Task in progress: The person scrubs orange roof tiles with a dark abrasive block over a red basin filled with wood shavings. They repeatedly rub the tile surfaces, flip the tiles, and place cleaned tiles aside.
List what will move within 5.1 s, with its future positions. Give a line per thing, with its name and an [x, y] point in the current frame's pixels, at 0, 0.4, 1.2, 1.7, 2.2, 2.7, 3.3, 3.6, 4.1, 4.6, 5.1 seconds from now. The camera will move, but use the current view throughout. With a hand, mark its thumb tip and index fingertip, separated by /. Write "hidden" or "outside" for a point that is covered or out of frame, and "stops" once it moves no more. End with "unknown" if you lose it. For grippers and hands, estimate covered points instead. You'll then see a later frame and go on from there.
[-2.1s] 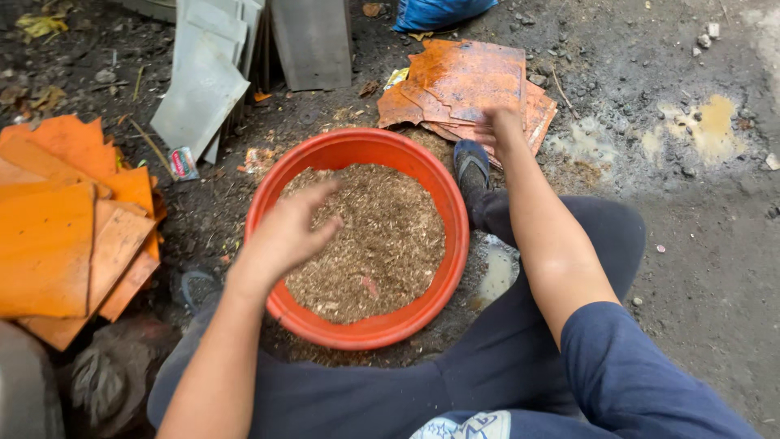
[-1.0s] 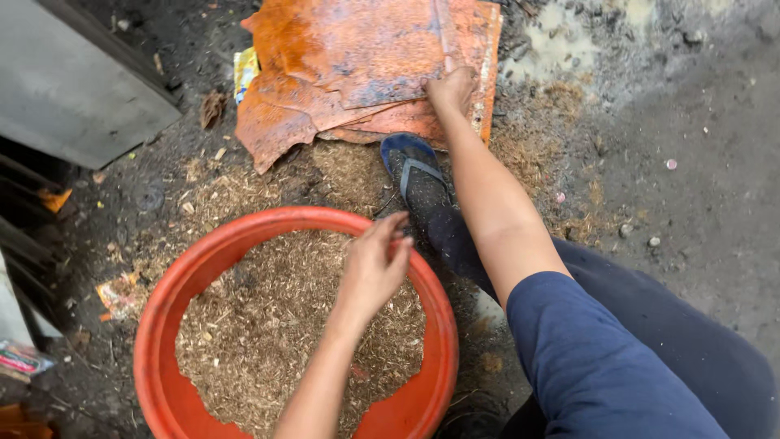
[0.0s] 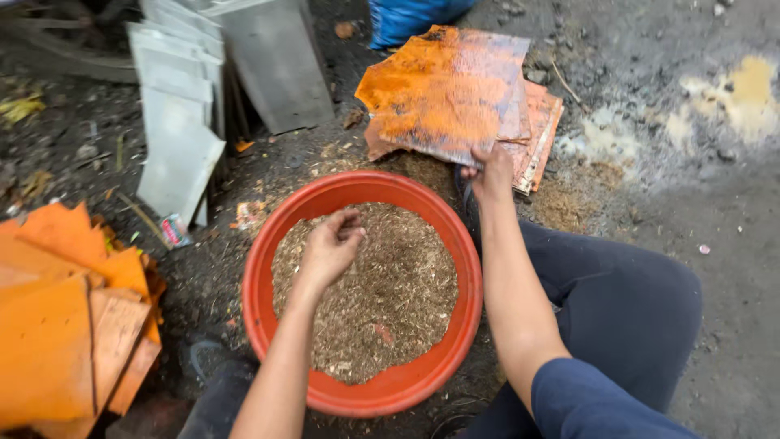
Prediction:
broken orange tile sheet: [444, 95] [345, 170] [274, 240] [301, 236] [304, 234] [295, 228] [316, 237] [325, 229] [321, 226] [318, 218] [320, 226]
left hand: [359, 233]/[356, 215] [262, 222]/[254, 223] [239, 253]/[232, 246] [290, 262]/[286, 260] [296, 250]/[278, 234] [290, 252]/[276, 238] [287, 224]/[298, 226] [301, 228]/[304, 225] [296, 230]/[301, 225] [293, 231]/[298, 226] [291, 227]/[290, 226]
right hand: [480, 137]/[483, 129] [412, 230]/[414, 223] [385, 213]/[371, 224] [378, 240]/[364, 208] [378, 259]/[362, 245] [352, 223]/[356, 192] [324, 230]/[327, 216] [324, 229]/[331, 214] [315, 232]/[319, 212] [316, 244]/[317, 221] [329, 252]/[336, 239]

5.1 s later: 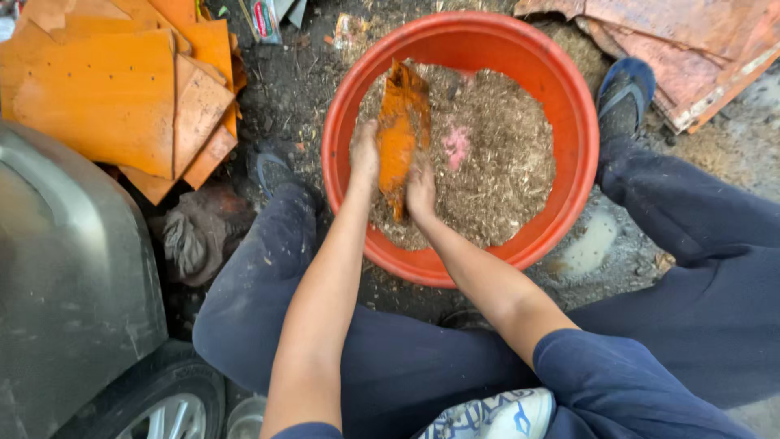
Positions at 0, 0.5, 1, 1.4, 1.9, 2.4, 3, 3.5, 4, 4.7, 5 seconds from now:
broken orange tile sheet: [401, 137] [403, 156] [397, 142] [395, 154] [391, 149] [390, 149] [391, 135] [395, 138] [397, 151] [410, 151] [412, 160]
left hand: [372, 129]/[367, 126] [370, 126]/[364, 125] [367, 130]/[351, 131] [359, 133]/[343, 135] [363, 129]/[349, 132] [363, 131]/[350, 134] [366, 134]/[353, 136] [367, 132]/[352, 133] [367, 130]/[350, 134] [383, 131]/[386, 131] [393, 131]/[405, 131]
right hand: [406, 171]/[414, 157] [403, 185]/[410, 165] [402, 199]/[410, 180] [423, 225]/[416, 195] [424, 249]/[428, 204] [406, 201]/[407, 183] [402, 206]/[414, 192] [400, 208]/[408, 196] [411, 220]/[417, 213] [431, 189]/[429, 173] [411, 122]/[405, 94]

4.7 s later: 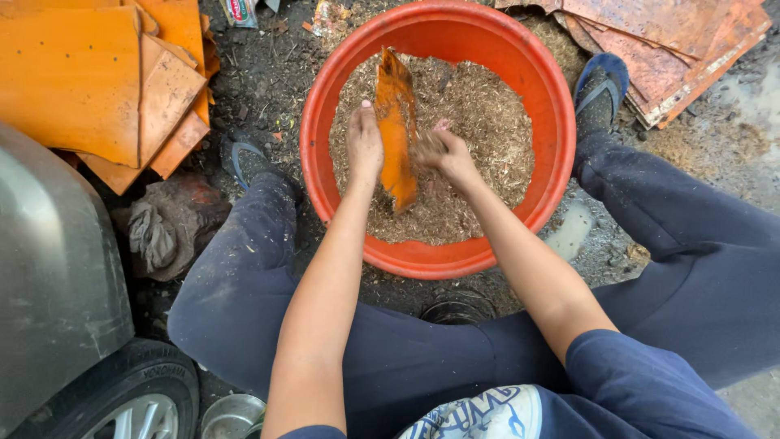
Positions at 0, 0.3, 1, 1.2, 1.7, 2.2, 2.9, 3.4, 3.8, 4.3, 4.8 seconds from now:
broken orange tile sheet: [395, 129] [396, 139] [395, 139] [396, 117] [389, 139] [384, 149] [384, 145] [383, 121] [385, 133] [391, 140] [386, 128]
left hand: [368, 107]/[369, 108] [377, 107]/[389, 109] [375, 98]/[381, 100] [375, 105]/[386, 103] [371, 121]/[378, 133] [376, 118]/[377, 120] [373, 114]/[374, 120] [370, 115]/[372, 124] [374, 121]/[375, 128] [374, 123]/[376, 130] [370, 117]/[372, 126]
right hand: [415, 170]/[413, 153] [398, 97]/[392, 68] [386, 47]/[388, 23] [387, 51]/[390, 31] [391, 68]/[393, 52] [393, 62]/[397, 45] [385, 52]/[386, 33] [418, 161]/[419, 132] [417, 164]/[414, 147] [401, 111]/[408, 96] [398, 132]/[402, 108]

